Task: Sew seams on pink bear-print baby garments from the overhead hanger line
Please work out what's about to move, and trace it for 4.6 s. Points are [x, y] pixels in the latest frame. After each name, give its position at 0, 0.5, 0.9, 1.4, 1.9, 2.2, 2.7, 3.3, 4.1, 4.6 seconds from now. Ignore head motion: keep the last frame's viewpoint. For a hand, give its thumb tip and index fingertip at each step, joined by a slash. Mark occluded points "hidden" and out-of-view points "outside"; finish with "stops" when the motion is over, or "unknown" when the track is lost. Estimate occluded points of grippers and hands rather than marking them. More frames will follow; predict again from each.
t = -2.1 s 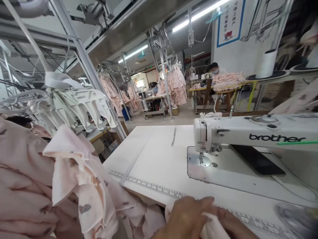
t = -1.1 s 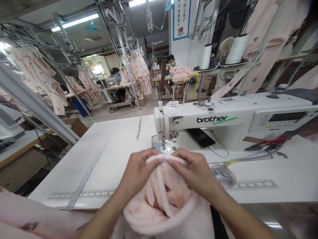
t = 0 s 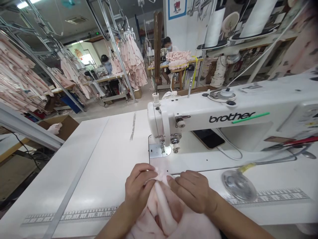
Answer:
pink bear-print baby garment: [163, 211] [164, 207] [165, 207] [165, 204] [167, 202] [167, 200] [167, 195] [165, 200] [168, 196] [166, 191]
left hand: [150, 174]/[156, 175] [159, 171]/[159, 171] [160, 163]/[162, 162] [159, 153]/[161, 154] [160, 149]/[161, 150] [159, 148]/[161, 149] [158, 148]/[161, 148] [158, 144]/[158, 143] [158, 145]/[160, 144] [158, 147]/[161, 144]
right hand: [174, 186]/[168, 181] [170, 171]/[163, 171] [168, 164]/[168, 167] [169, 152]/[172, 155] [172, 149]/[173, 150] [173, 150]/[173, 151] [174, 149]/[172, 150] [172, 145]/[172, 149] [172, 143]/[173, 146] [169, 146]/[171, 149]

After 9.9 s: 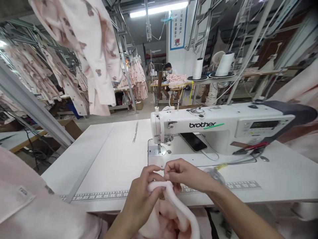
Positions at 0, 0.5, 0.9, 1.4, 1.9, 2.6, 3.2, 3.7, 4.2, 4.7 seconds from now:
pink bear-print baby garment: [166, 216] [168, 217] [167, 215] [160, 218] [160, 204] [162, 201] [161, 193] [162, 202] [164, 202] [161, 193]
left hand: [159, 186]/[159, 170] [162, 190]/[163, 174] [159, 188]/[159, 169] [157, 180]/[159, 164] [159, 156]/[159, 158] [157, 149]/[159, 152] [156, 148]/[158, 148] [156, 147]/[157, 146] [156, 145]/[157, 144] [156, 147]/[158, 144]
right hand: [165, 175]/[166, 178] [171, 184]/[173, 187] [166, 188]/[171, 189] [163, 181]/[162, 192] [163, 155]/[166, 159] [166, 150]/[167, 152] [167, 150]/[167, 152] [167, 149]/[167, 151] [166, 148]/[167, 149] [168, 145]/[168, 147]

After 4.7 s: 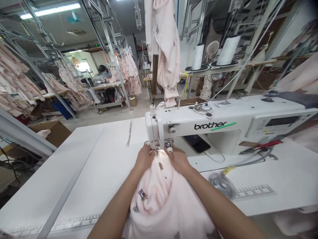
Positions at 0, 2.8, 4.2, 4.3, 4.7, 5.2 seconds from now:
pink bear-print baby garment: [161, 199] [99, 80] stops

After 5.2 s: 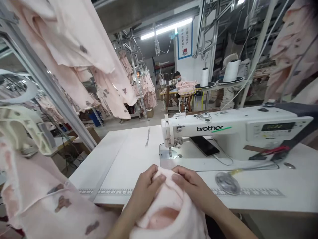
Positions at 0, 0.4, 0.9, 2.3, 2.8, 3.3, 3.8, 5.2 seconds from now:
pink bear-print baby garment: [166, 209] [173, 205] [175, 210] [172, 186] [173, 182] [173, 182] [173, 188] [176, 168]
left hand: [161, 176]/[161, 181] [169, 180]/[170, 176] [166, 186]/[167, 175] [170, 156]/[170, 158] [169, 152]/[170, 154] stops
right hand: [172, 177]/[171, 184] [178, 180]/[171, 179] [172, 185]/[175, 189] [175, 157]/[177, 159] [177, 155]/[177, 157] [177, 154]/[177, 156] [177, 152]/[178, 155] [176, 149]/[177, 150]

